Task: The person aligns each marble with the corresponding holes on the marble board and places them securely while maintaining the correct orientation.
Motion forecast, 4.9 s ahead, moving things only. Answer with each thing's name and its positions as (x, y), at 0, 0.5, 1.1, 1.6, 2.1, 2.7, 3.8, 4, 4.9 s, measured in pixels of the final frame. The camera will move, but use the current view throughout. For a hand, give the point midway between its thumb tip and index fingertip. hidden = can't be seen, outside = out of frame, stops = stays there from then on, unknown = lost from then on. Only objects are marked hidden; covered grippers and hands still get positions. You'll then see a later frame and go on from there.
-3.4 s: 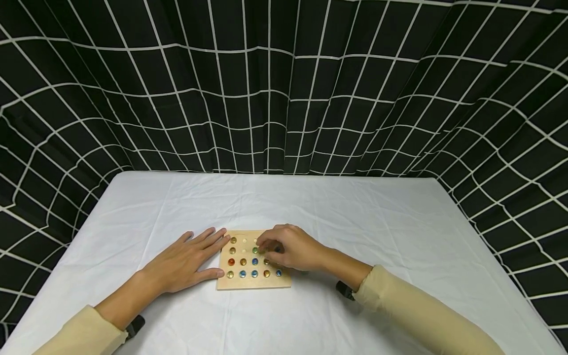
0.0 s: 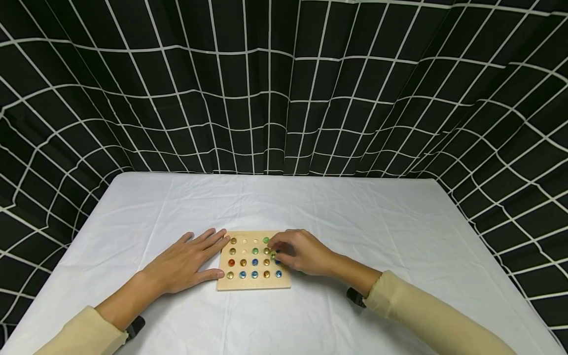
light green glass marble: (273, 254) (263, 254) (252, 252) (246, 251) stops
right hand: (277, 254) (265, 253) (254, 250) (248, 249) (246, 248) (258, 244) (305, 264) (307, 267) (308, 271)

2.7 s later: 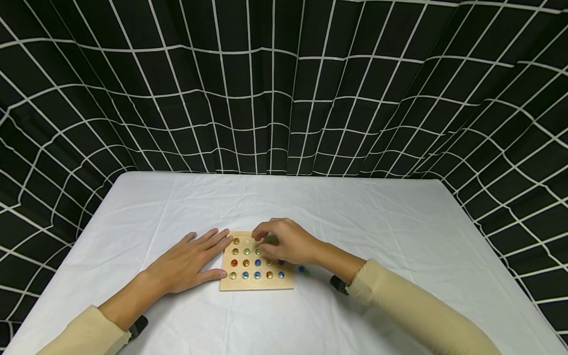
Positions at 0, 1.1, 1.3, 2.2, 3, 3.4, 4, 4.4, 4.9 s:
green glass marble: (307, 274) (307, 274) (307, 274) (308, 272) (300, 261) (290, 252) (273, 242) (264, 239) (257, 240)
right hand: (261, 245) (308, 265) (310, 269) (311, 272) (303, 258) (293, 251) (276, 241) (266, 239) (260, 239)

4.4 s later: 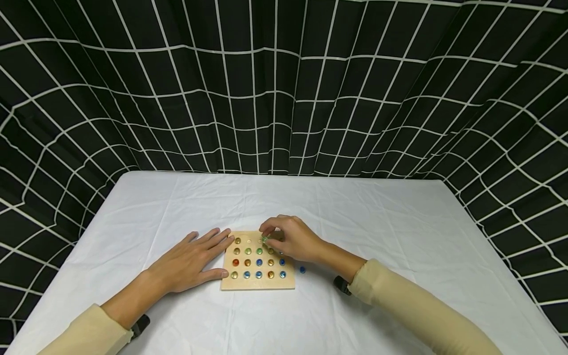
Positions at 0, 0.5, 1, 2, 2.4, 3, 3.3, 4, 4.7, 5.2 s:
blue glass marble: (303, 269) (303, 269) (303, 269) (303, 269) (303, 269) (302, 268) (301, 264) (287, 255) (271, 248) (259, 244)
right hand: (268, 239) (261, 239) (263, 237) (299, 262) (305, 269) (305, 267) (304, 263) (290, 257) (273, 248) (261, 244)

